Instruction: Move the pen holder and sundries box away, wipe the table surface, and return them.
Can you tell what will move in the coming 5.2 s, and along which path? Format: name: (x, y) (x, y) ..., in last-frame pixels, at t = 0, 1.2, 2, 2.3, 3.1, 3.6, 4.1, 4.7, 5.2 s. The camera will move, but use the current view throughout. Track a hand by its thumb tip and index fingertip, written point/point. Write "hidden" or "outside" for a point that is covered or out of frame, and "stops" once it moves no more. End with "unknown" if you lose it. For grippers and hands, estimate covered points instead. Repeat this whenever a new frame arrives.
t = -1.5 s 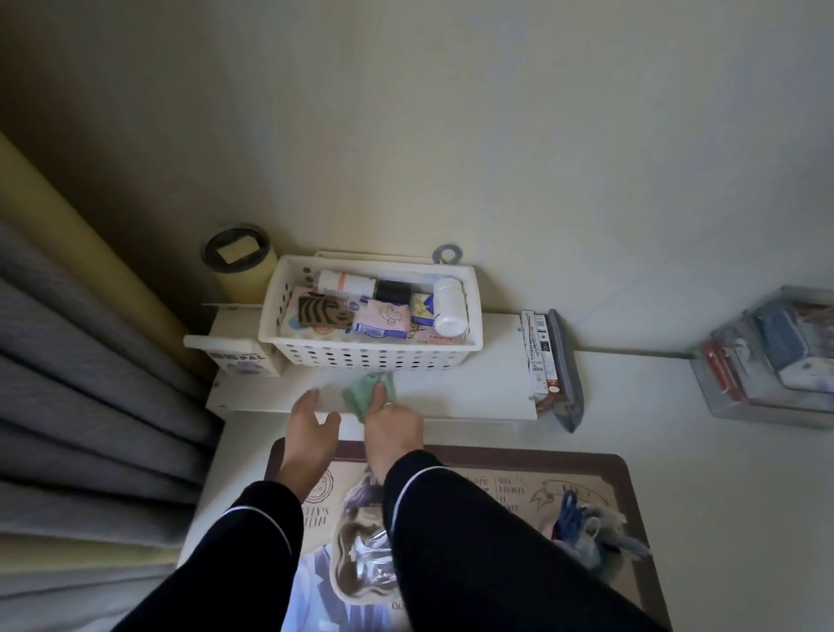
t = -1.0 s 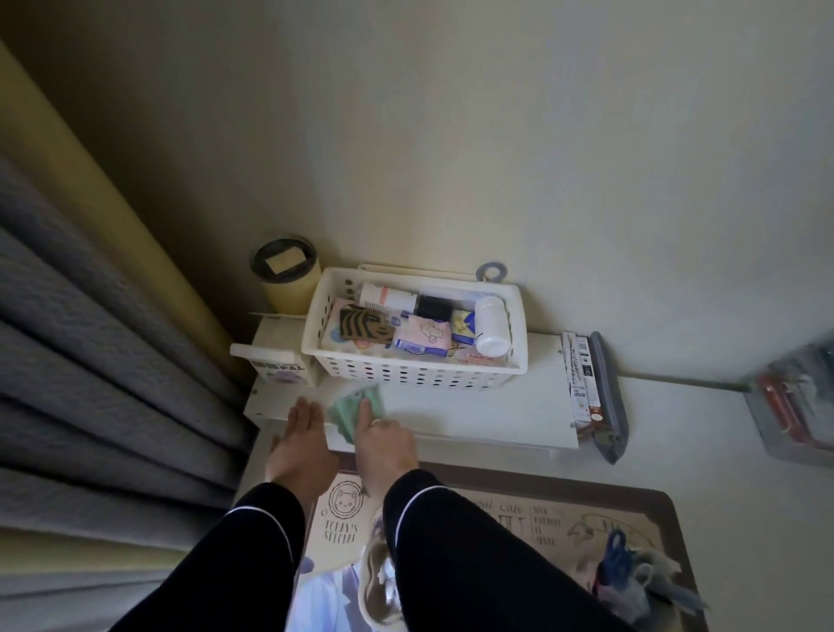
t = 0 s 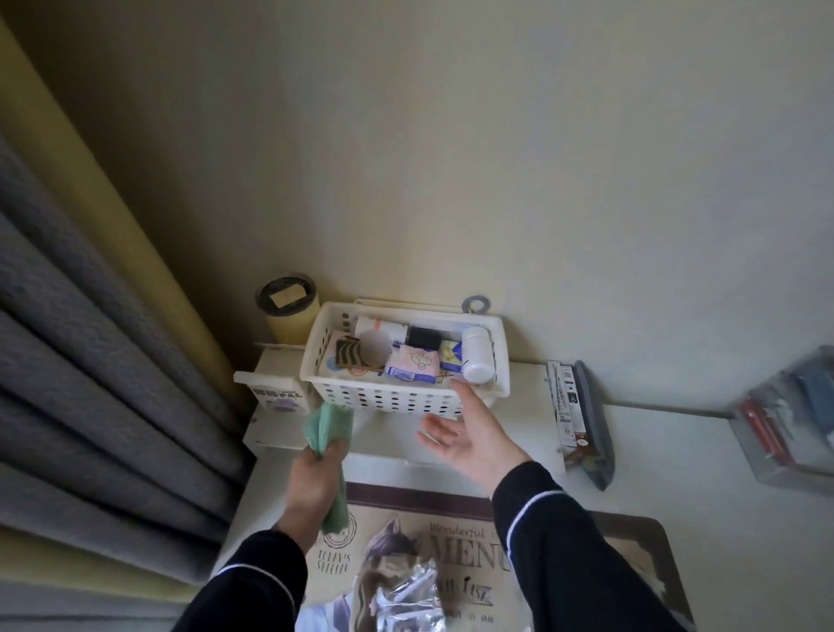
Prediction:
green cleaning cloth: (330, 440) hidden (471, 361) (452, 357) (396, 361) (369, 379) (400, 397) (430, 399) (347, 411)
white perforated basket of sundries: (407, 358) (580, 364) (649, 379) (629, 384) (569, 382) (614, 385) (658, 411) (623, 407) (503, 367)
left hand: (339, 443)/(342, 459) (484, 429)/(481, 417) (471, 394)/(476, 362) (437, 390)/(451, 358) (387, 396)/(394, 363) (371, 412)/(369, 378) (407, 467)/(402, 401) (428, 473)/(431, 409) (351, 453)/(348, 414)
right hand: (444, 384)/(441, 398) (623, 404)/(625, 397) (689, 416)/(687, 418) (668, 423)/(666, 420) (612, 413)/(610, 413) (656, 425)/(646, 420) (700, 458)/(694, 451) (670, 437)/(662, 438) (547, 388)/(540, 391)

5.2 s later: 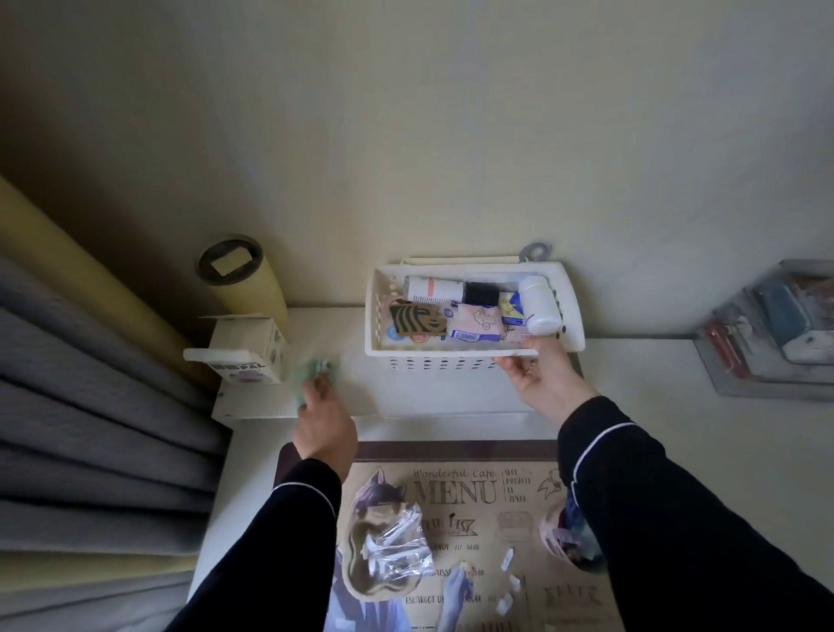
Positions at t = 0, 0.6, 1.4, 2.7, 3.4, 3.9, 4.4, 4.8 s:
green cleaning cloth: (317, 375) (308, 375) (281, 391) (237, 431) (220, 450) (251, 377) (255, 387) (253, 385)
small white open carton: (245, 351) (245, 351) (245, 351) (245, 351) (236, 346) (299, 340) (298, 343) (306, 331)
left hand: (326, 416)/(319, 378) (320, 416)/(312, 374) (275, 435)/(281, 384) (224, 410)/(234, 410) (225, 408)/(237, 418) (280, 392)/(288, 360) (306, 401)/(321, 377) (287, 409)/(304, 386)
right hand: (517, 332)/(510, 335) (423, 442)/(431, 389) (428, 439)/(430, 388) (437, 397)/(428, 404) (213, 378)/(259, 317) (286, 364)/(321, 330) (305, 372)/(339, 324) (304, 351)/(348, 332)

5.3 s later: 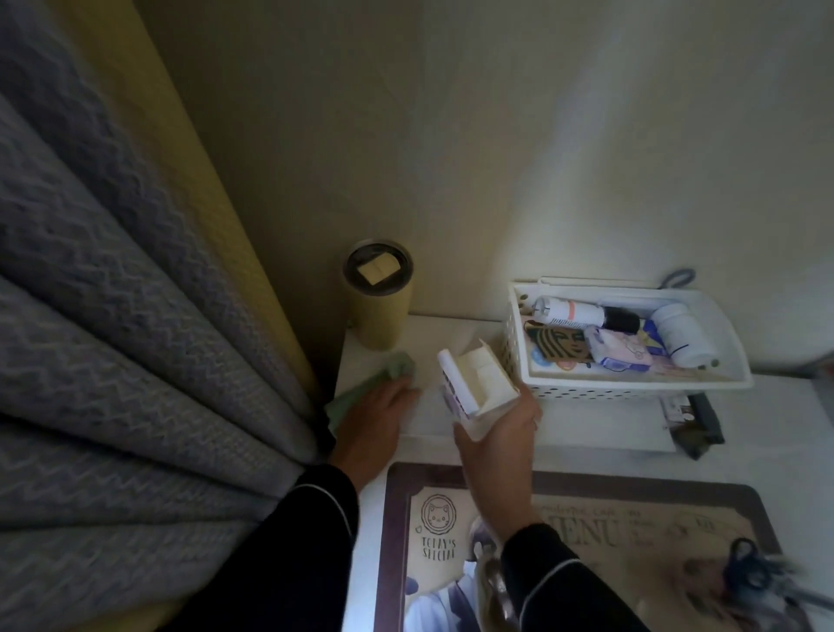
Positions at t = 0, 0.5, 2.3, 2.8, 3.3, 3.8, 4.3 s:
green cleaning cloth: (367, 390) (363, 412) (357, 344) (347, 380) (342, 425) (379, 517) (401, 552)
small white open carton: (477, 386) (489, 374) (489, 374) (489, 374) (489, 374) (489, 374) (484, 413)
yellow tumbler with dark lid: (379, 291) (379, 291) (455, 280) (406, 291) (373, 293) (382, 285) (382, 285)
left hand: (403, 404)/(415, 382) (425, 429)/(430, 420) (407, 368)/(413, 341) (340, 424)/(353, 372) (339, 449)/(349, 420) (367, 488)/(378, 483) (420, 522)/(428, 510)
right hand: (460, 422)/(513, 382) (355, 292)/(416, 235) (431, 288)/(487, 237) (377, 295)/(427, 254) (347, 290)/(388, 261) (406, 309)/(436, 255) (494, 402)/(518, 389)

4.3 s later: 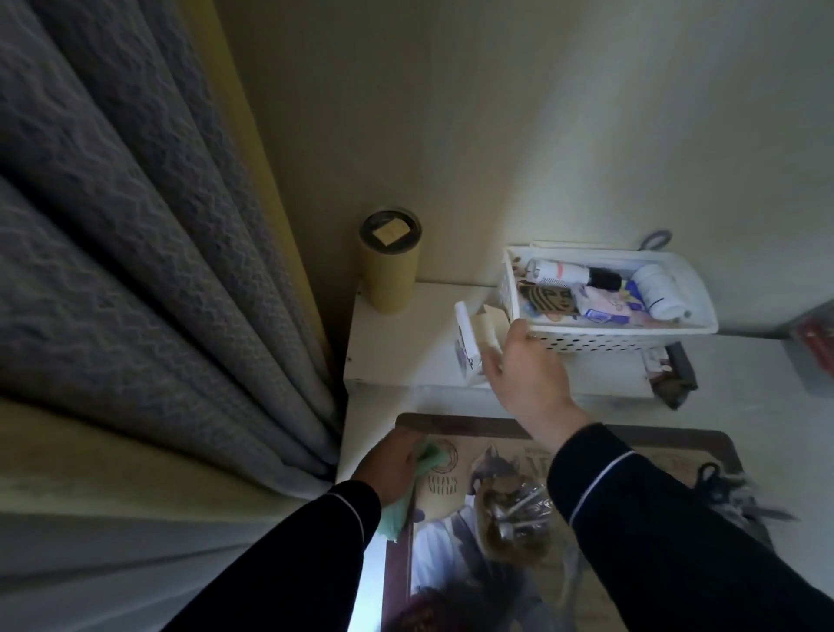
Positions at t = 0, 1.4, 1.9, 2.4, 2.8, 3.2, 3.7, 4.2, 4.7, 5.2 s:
white perforated basket of sundries: (605, 297) (608, 301) (550, 305) (519, 296) stops
small white open carton: (480, 341) (384, 321) (382, 315) (387, 314) (390, 315) stops
pink pen holder with stationery: (731, 502) (731, 502) (731, 502) (731, 502) (731, 502) (731, 502) (731, 502) (731, 502) (731, 502) (747, 526)
tan dish with foil packets: (515, 519) (515, 519) (515, 519) (515, 519) (515, 519) (515, 519) (515, 519) (515, 519) (515, 519) (503, 504)
left hand: (426, 454)/(433, 447) (371, 322)/(370, 332) (363, 315)/(366, 329) (374, 320)/(378, 331) (372, 321)/(380, 329) (375, 325)/(372, 327) (514, 372)/(501, 346) (616, 443)/(630, 432) (588, 518)/(530, 459) (560, 514)/(490, 472)
right hand: (489, 344)/(511, 334) (607, 318)/(600, 331) (545, 323)/(544, 326) (509, 313)/(508, 321) (506, 310)/(513, 320) (507, 308)/(502, 318) (702, 354)/(688, 354) (760, 475)/(731, 466) (755, 516)/(737, 509) (754, 523)/(789, 554)

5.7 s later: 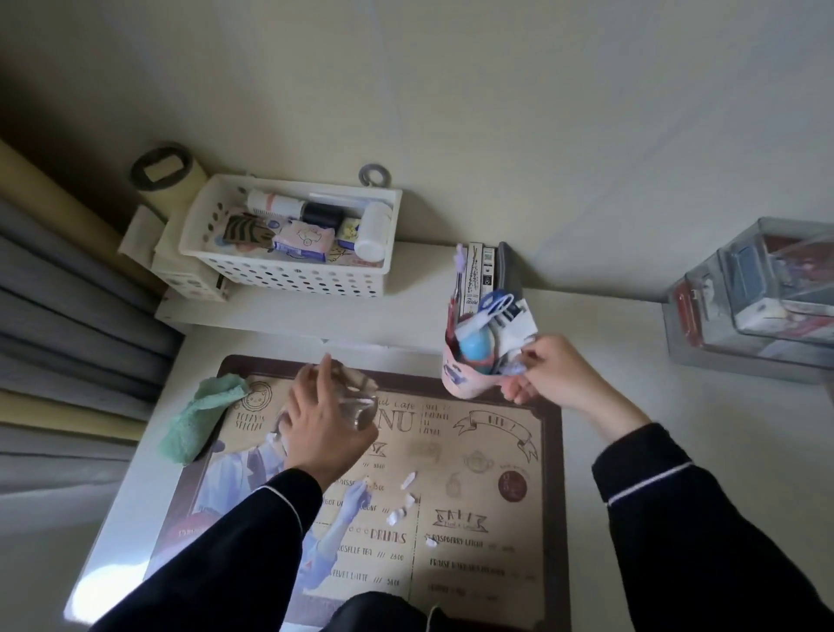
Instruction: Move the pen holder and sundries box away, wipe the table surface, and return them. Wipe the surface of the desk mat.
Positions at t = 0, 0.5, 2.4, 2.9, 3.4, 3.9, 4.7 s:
green cleaning cloth: (199, 417) (199, 417) (163, 343) (211, 354) (259, 366) (247, 438) (219, 432)
pink pen holder with stationery: (480, 352) (438, 238) (437, 232) stops
tan dish with foil packets: (343, 403) (442, 307) (433, 304) stops
left hand: (374, 421)/(325, 356) (456, 315)/(400, 289) (165, 368)/(146, 356) unknown
right hand: (515, 363)/(506, 374) (461, 253)/(451, 264) (396, 448)/(416, 420) (396, 453)/(417, 425) (396, 458)/(419, 427) (404, 461)/(416, 430) (198, 431)/(243, 381)

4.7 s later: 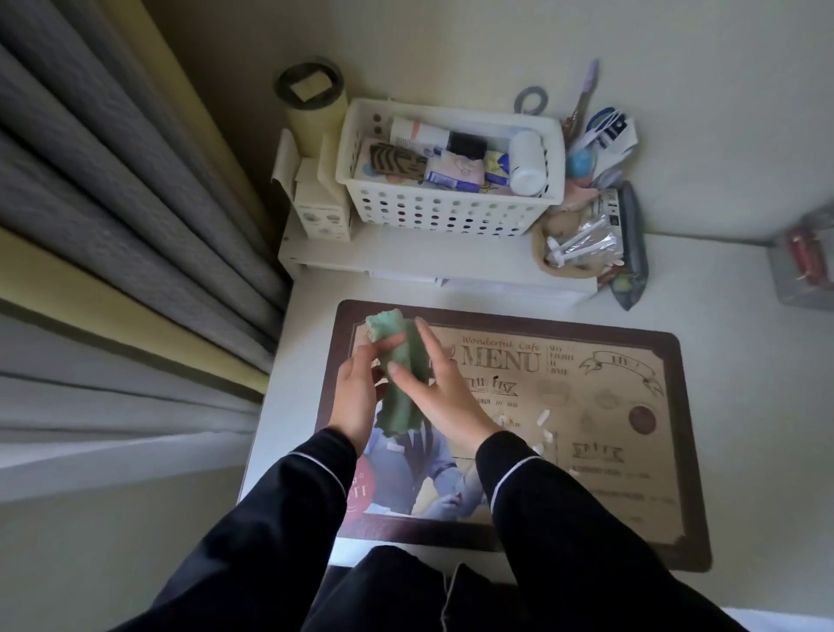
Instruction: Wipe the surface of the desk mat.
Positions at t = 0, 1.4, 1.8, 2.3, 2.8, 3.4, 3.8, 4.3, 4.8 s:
green cleaning cloth: (399, 367) (687, 348) (564, 389) (594, 438) (572, 342) (455, 348) (391, 368) (467, 365) (429, 414)
small white paper scraps: (543, 431) (543, 431) (543, 431) (543, 431) (543, 431) (543, 431) (543, 431) (543, 431) (434, 467)
left hand: (369, 336)/(407, 337) (453, 466)/(442, 435) (419, 486)/(411, 453) (375, 477)/(347, 451) (355, 449)/(314, 429) (359, 454)/(313, 430) (355, 454)/(311, 432) (356, 455)/(323, 433) (350, 455)/(321, 434)
right hand: (388, 364)/(411, 318) (671, 373)/(668, 377) (587, 417)/(572, 389) (560, 478)/(586, 453) (563, 373)/(566, 344) (463, 366)/(446, 360) (426, 372)/(390, 371) (487, 379)/(464, 368) (449, 427)/(429, 417)

